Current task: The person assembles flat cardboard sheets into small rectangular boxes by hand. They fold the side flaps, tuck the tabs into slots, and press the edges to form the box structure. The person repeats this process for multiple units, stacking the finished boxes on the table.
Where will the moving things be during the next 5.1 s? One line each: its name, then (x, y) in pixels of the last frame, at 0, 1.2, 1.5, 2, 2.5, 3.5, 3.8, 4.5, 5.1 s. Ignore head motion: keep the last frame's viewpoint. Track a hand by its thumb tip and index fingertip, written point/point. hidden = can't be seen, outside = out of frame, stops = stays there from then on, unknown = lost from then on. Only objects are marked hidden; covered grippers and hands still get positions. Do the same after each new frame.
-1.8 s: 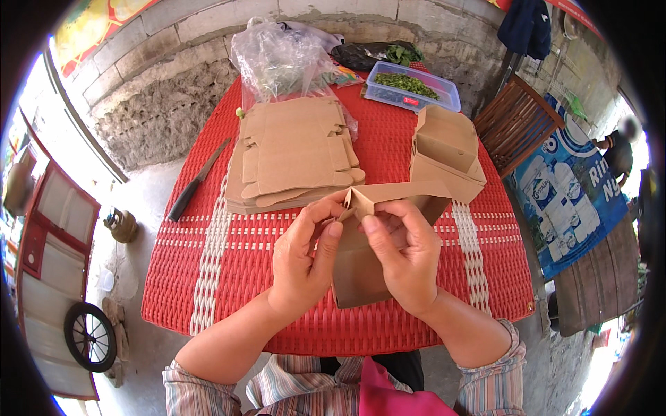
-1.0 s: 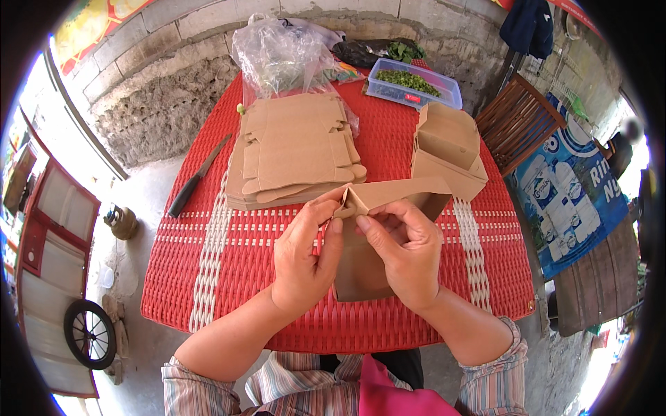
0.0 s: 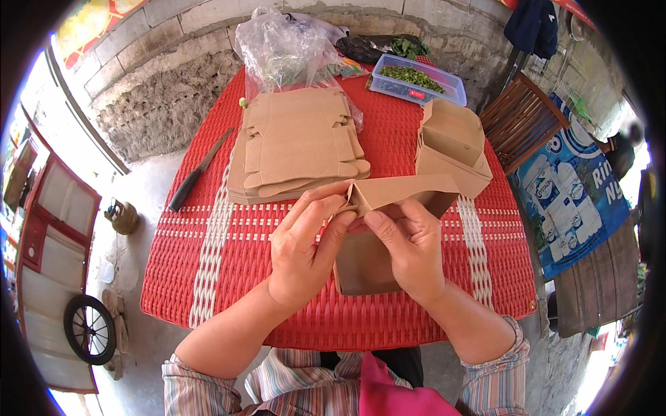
brown cardboard box: (387, 229) (400, 226) (407, 227) (386, 230) (389, 212) (399, 217) (405, 228) (408, 227) (402, 227)
left hand: (346, 215)/(345, 203) (340, 212)/(343, 199) (340, 219)/(343, 209) (350, 229)/(346, 224) (347, 223)/(344, 214) (346, 220)/(345, 210) (344, 219)/(345, 209) (340, 212)/(345, 203) (350, 218)/(350, 205)
right hand: (366, 220)/(359, 195) (366, 224)/(367, 205) (366, 227)/(368, 206) (362, 231)/(374, 221) (361, 220)/(372, 215) (370, 216)/(368, 202) (361, 225)/(367, 207) (367, 219)/(367, 195) (370, 214)/(367, 199)

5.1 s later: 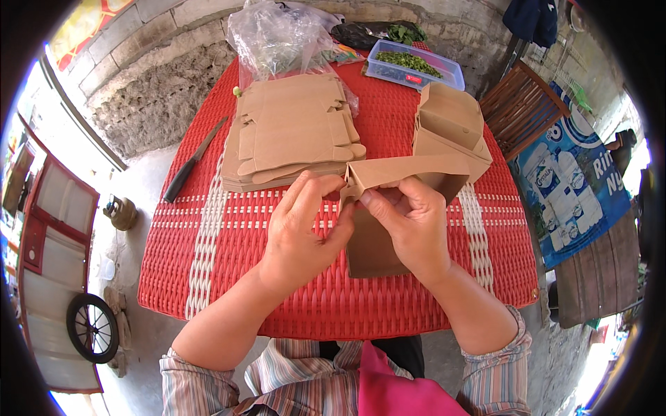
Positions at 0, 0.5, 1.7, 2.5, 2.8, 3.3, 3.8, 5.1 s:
left hand: (344, 202)/(343, 189) (339, 202)/(344, 193) (339, 202)/(337, 194) (336, 195)/(339, 182) (337, 193)/(337, 183) (334, 189)/(334, 181) (330, 196)/(338, 184) (335, 197)/(335, 190)
right hand: (364, 198)/(361, 182) (364, 195)/(358, 180) (354, 204)/(358, 183) (362, 195)/(363, 177) (358, 200)/(360, 178) (361, 194)/(362, 180) (351, 202)/(354, 181) (353, 197)/(355, 178)

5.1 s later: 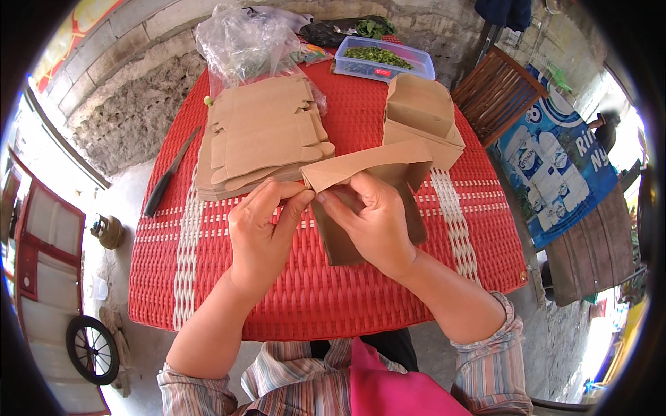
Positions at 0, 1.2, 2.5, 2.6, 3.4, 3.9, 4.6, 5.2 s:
brown cardboard box: (368, 200) (371, 186) (367, 205) (366, 205) (322, 213) (298, 209) (310, 206) (314, 211)
left hand: (302, 197)/(301, 191) (311, 205)/(307, 186) (300, 198)/(298, 184) (299, 198)/(298, 184) (261, 180)/(257, 166) (233, 169)/(228, 159) (248, 172)/(245, 151) (256, 169)/(256, 150)
right hand: (320, 196)/(320, 177) (325, 193)/(322, 180) (324, 192)/(322, 176) (325, 193)/(323, 176) (317, 225)/(297, 205) (332, 216)/(324, 160) (354, 177)/(335, 157) (377, 154)/(341, 147)

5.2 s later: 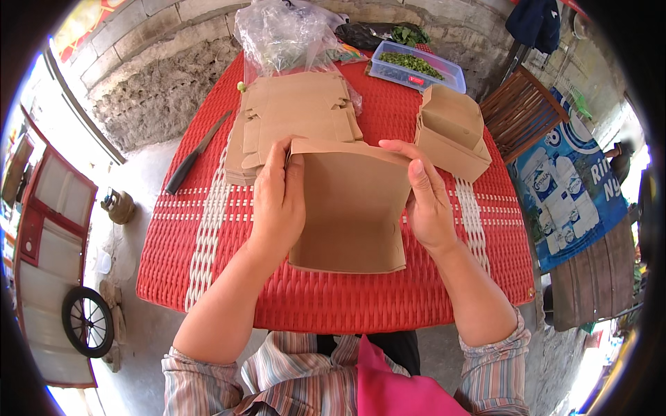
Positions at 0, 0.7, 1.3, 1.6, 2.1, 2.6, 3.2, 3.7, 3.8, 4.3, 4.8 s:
brown cardboard box: (349, 205) (359, 213) (356, 217) (356, 222) (369, 230) (369, 230) (366, 231) (367, 221) (372, 224) (378, 226) (367, 231)
left hand: (296, 158)/(295, 139) (278, 152)/(322, 140) (294, 165)/(299, 135) (285, 169)/(300, 141) (308, 180)/(322, 159) (305, 164)/(341, 151) (326, 172)/(333, 152) (330, 174)/(327, 151) (339, 186)/(333, 157) (344, 188)/(343, 160) (321, 167)/(333, 154)
right hand: (417, 158)/(381, 147) (450, 151)/(408, 121) (424, 171)/(396, 144) (414, 178)/(395, 157) (415, 159)/(417, 167) (422, 153)/(421, 174) (414, 156)/(408, 157) (411, 174)/(413, 164) (382, 206)/(379, 192) (376, 206)/(371, 192) (417, 159)/(395, 155)

